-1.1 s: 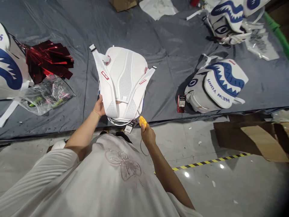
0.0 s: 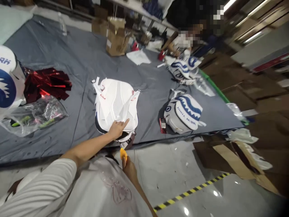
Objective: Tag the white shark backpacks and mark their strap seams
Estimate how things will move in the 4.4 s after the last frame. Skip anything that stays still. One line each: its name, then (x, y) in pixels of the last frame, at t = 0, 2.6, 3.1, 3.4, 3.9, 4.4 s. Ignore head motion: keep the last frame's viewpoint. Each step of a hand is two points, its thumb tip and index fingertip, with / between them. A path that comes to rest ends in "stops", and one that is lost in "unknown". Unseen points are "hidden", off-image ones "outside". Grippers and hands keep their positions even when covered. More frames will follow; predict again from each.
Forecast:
white shark backpack: (116, 108) (120, 116) (122, 120) (123, 118) (119, 114) (126, 110)
orange air blow gun: (123, 155) (146, 138) (140, 151) (143, 147) (149, 139) (130, 126)
left hand: (121, 127)/(129, 117) (122, 107)/(118, 113) (125, 110)/(120, 115) (131, 112)/(124, 117) (124, 103)/(118, 109) (127, 105)/(119, 111)
right hand: (125, 155)/(124, 157) (142, 137)/(147, 141) (142, 149)/(144, 155) unknown

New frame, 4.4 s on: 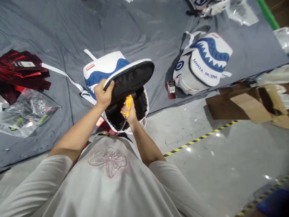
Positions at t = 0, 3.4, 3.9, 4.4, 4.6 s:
white shark backpack: (115, 87) (115, 79) (109, 77) (108, 81) (110, 78)
left hand: (113, 81)/(108, 91) (103, 75)/(101, 83) (98, 80)/(100, 83) stops

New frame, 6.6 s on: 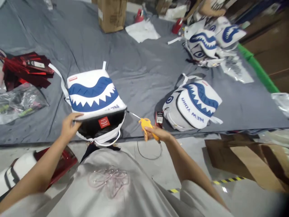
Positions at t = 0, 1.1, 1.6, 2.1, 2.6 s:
white shark backpack: (96, 101) (97, 94) (94, 92) (95, 93) (96, 90)
orange air blow gun: hidden (138, 125) (127, 120) (120, 114) (114, 109)
left hand: (81, 119)/(81, 116) (85, 92)/(80, 96) (86, 88)/(79, 93) (86, 87)/(80, 93) (87, 81)/(80, 90)

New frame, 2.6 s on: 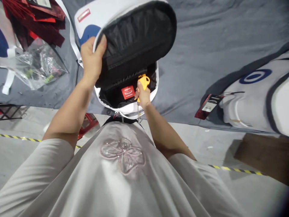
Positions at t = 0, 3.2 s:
white shark backpack: (124, 51) (110, 54)
left hand: (109, 31)/(98, 51) (112, 76)/(108, 51)

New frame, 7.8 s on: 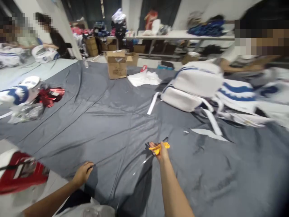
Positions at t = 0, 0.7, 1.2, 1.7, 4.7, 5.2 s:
orange air blow gun: (159, 148) (118, 165) (60, 150) (54, 135) (43, 145) (43, 145)
left hand: (96, 166)/(99, 165) (64, 172)/(67, 169) outside/(1, 195) outside unknown
right hand: (161, 141)/(159, 144) (106, 163)/(110, 166) (40, 155)/(49, 152) (37, 135)/(44, 135) unknown

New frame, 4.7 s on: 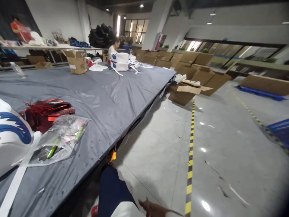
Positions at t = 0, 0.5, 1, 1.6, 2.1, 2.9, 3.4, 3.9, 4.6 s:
white shark backpack: (11, 136) (11, 136) (11, 136) (11, 136) (11, 136) outside hidden outside outside
clear plastic bag of tools: (61, 139) (61, 139) (61, 139) (67, 133) (81, 122) stops
small green hand tool: hidden hidden hidden hidden hidden (59, 164) (61, 169) (64, 175) (67, 181)

